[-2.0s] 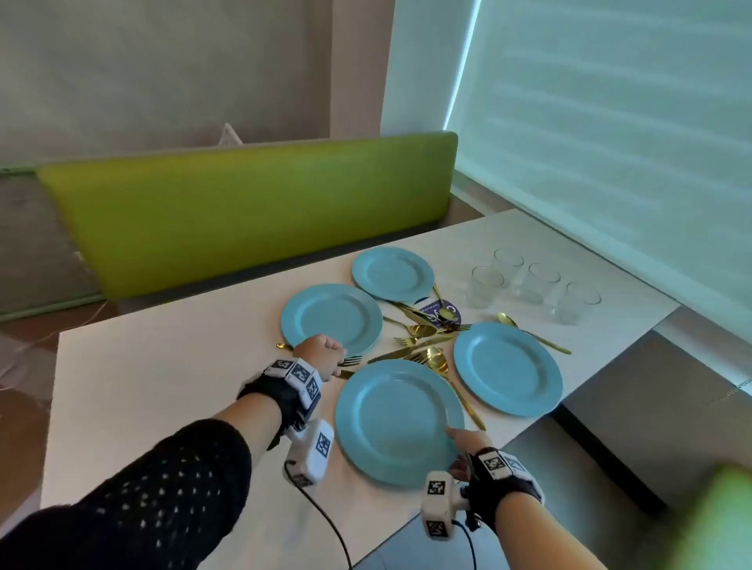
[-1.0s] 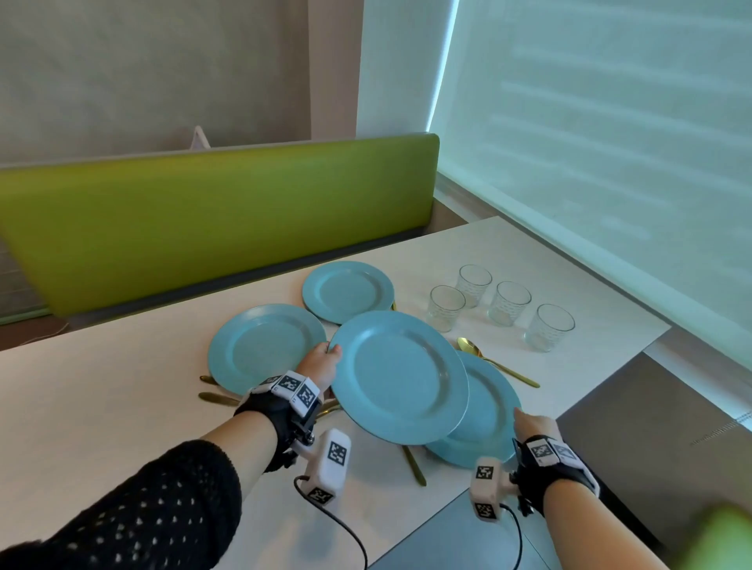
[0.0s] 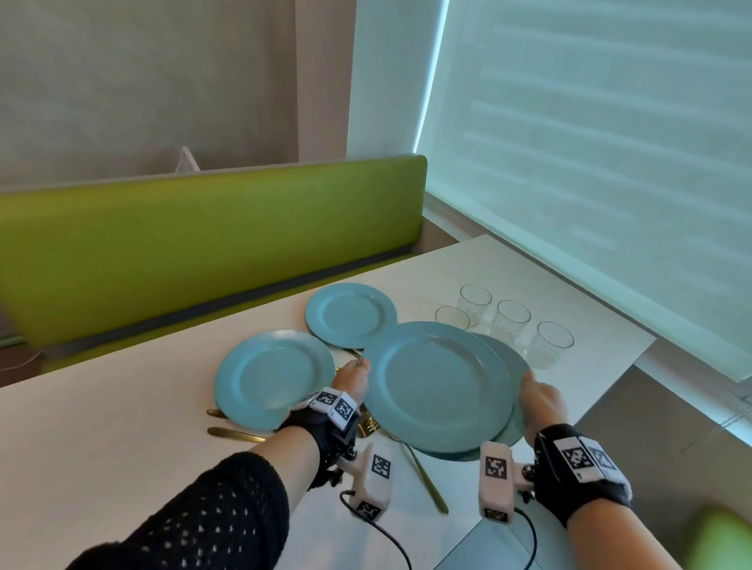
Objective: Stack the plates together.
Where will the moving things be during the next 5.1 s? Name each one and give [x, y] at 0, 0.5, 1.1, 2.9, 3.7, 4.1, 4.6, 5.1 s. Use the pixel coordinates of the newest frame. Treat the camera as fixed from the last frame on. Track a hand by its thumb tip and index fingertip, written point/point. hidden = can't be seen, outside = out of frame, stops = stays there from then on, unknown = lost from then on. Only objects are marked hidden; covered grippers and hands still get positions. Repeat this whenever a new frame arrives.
light blue plate: [437, 385] [390, 385] [378, 379] [281, 345] [312, 345] [257, 388] [156, 482] [136, 464]
left hand: [364, 358]/[370, 368] [316, 367]/[314, 371] unknown
right hand: [528, 372]/[515, 396] [439, 352]/[421, 365] [415, 334]/[403, 345] [378, 324]/[373, 329] [372, 315]/[370, 325] [299, 343]/[289, 364] [185, 446]/[189, 455] [135, 423]/[165, 425]

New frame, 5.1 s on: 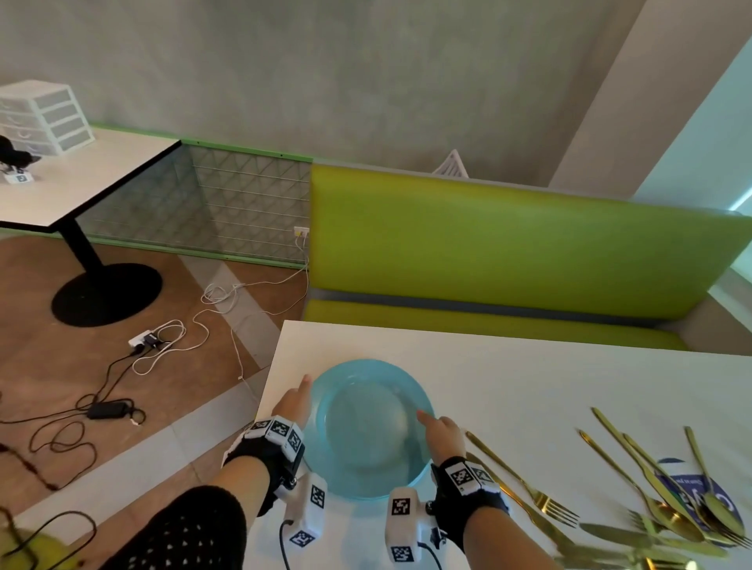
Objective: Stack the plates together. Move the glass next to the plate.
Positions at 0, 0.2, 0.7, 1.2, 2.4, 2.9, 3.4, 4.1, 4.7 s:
light blue plate: [367, 428] [360, 405] [347, 386] [344, 373] stops
clear drinking glass: outside outside outside outside outside outside [741, 431] [656, 406] [540, 432]
clear drinking glass: outside outside outside outside outside outside outside outside [689, 473]
left hand: [306, 375]/[306, 400] [298, 357]/[301, 381] [287, 330]/[295, 358] [342, 341]/[326, 338] [713, 439]/[698, 431] outside outside/[722, 424] [702, 446]/[633, 406] [573, 480]/[523, 430]
right hand: [415, 414]/[425, 424] [401, 385]/[421, 398] [385, 362]/[396, 376] [463, 400]/[465, 409] outside outside outside outside [644, 489]/[668, 460]

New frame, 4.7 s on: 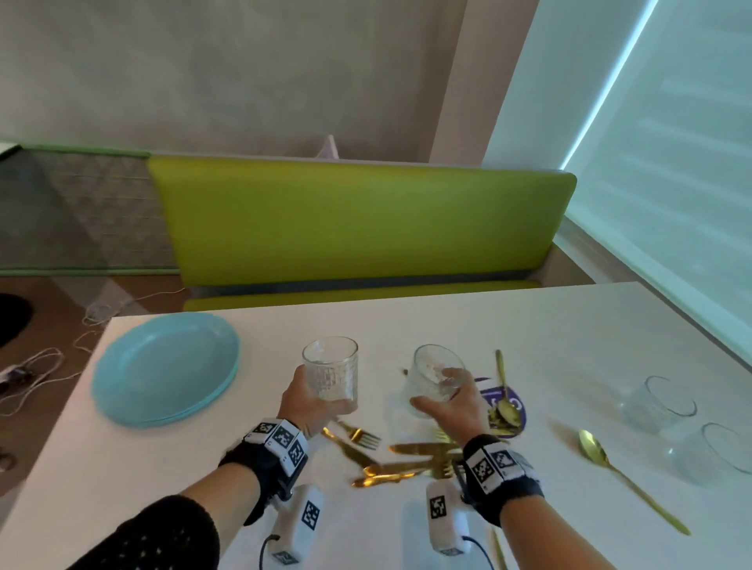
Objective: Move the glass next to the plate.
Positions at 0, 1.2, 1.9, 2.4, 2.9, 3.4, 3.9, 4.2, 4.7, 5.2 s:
clear drinking glass: [331, 371] [76, 468] [88, 431] [72, 433] stops
clear drinking glass: [434, 377] [140, 463] [146, 422] [139, 427] stops
clear drinking glass: [658, 404] [658, 404] [658, 404] [658, 404] [658, 404] [658, 404] [658, 406] [654, 407] [605, 384] [609, 388]
left hand: [356, 406]/[325, 374] [108, 499]/[80, 457] [115, 451]/[102, 425] [115, 456]/[26, 413] [255, 347]/[255, 327] [527, 377]/[527, 371] [561, 372]/[560, 367] [552, 369]/[552, 366] [604, 407]/[580, 363] [629, 420]/[593, 376]
right hand: [413, 400]/[441, 373] [135, 498]/[189, 444] [148, 457]/[190, 410] [163, 459]/[216, 397] [367, 433]/[399, 403] [642, 477]/[663, 473] [624, 409]/[678, 426] [622, 400]/[676, 419] [592, 395]/[607, 384] [644, 432]/[655, 428]

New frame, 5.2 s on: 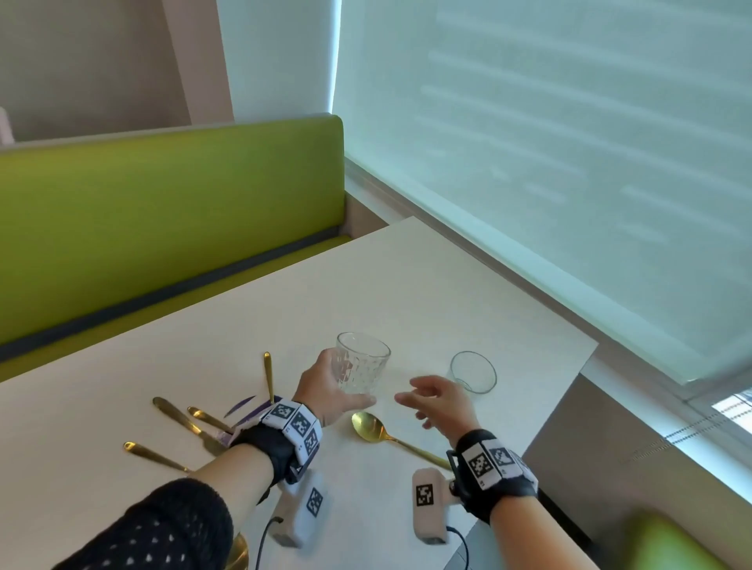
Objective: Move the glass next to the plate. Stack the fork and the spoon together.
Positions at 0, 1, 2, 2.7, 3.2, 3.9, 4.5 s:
clear drinking glass: [358, 364] [266, 398] outside outside outside outside outside
clear drinking glass: [470, 377] [421, 382] outside outside outside outside outside
left hand: [375, 397]/[344, 356] [287, 436]/[256, 393] outside outside outside unknown
right hand: [397, 397]/[410, 384] [394, 403]/[428, 382] outside outside outside outside [196, 550]/[193, 553]

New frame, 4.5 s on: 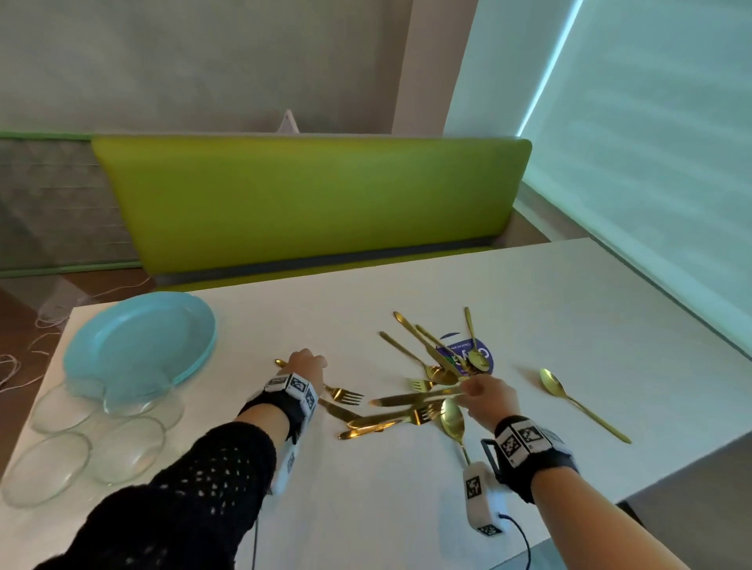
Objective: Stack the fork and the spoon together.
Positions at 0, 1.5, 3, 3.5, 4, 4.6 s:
gold fork: [323, 385] [360, 357] [367, 346] [386, 340] [390, 344] [365, 332]
gold fork: [394, 423] [380, 367] [369, 347] [388, 340] [391, 345] [366, 332]
gold fork: [439, 384] hidden [452, 390] [427, 333] [393, 346] [367, 332]
left hand: [318, 380]/[322, 360] [364, 352]/[369, 357] [364, 344]/[375, 352] [386, 339]/[395, 346] [396, 341]/[401, 350] [364, 330]/[376, 336]
right hand: [455, 396]/[456, 396] [375, 362]/[381, 375] [467, 384]/[466, 388] [426, 347]/[429, 349] [391, 358]/[395, 360] [452, 343]/[458, 349]

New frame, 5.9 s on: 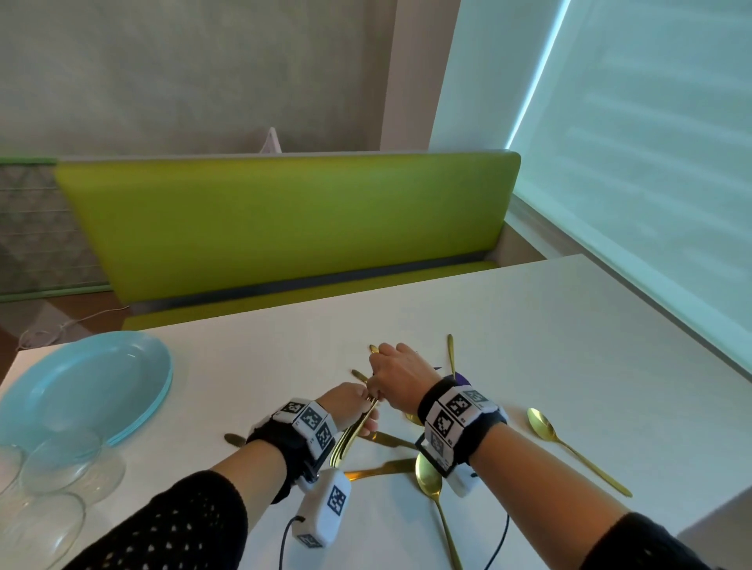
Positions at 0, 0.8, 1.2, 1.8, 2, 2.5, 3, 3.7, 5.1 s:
gold fork: [355, 423] [352, 435] [321, 453] [332, 447] [334, 432] [338, 401] [314, 384] [358, 376] [371, 369]
gold fork: [356, 423] [354, 435] [323, 453] [334, 448] [336, 432] [339, 401] [315, 384] [359, 376] [372, 369]
gold fork: [357, 423] [355, 435] [324, 453] [335, 448] [337, 432] [340, 401] [316, 383] [360, 376] [373, 369]
gold fork: [362, 416] [354, 437] [322, 456] [333, 450] [335, 434] [340, 401] [316, 383] [360, 376] [374, 369]
gold spoon: [439, 508] [439, 508] [424, 532] [316, 462] [319, 440] [335, 396] [316, 375] [361, 368] [386, 357]
gold spoon: [390, 399] [390, 399] [390, 399] [390, 399] [390, 399] [390, 399] [385, 391] [367, 389] [380, 368]
left hand: [370, 399]/[381, 405] [360, 436]/[366, 440] [334, 447]/[334, 456] [348, 436]/[348, 448] [346, 428]/[350, 432] [345, 408]/[350, 399] [320, 388]/[325, 379] [365, 393]/[371, 382] [380, 369]/[385, 366]
right hand: [373, 384]/[366, 386] [437, 493]/[444, 492] [436, 517]/[450, 518] [349, 433]/[348, 445] [347, 422]/[346, 433] [357, 389]/[365, 402] [397, 393]/[400, 395] [385, 386]/[386, 387] [459, 371]/[461, 378]

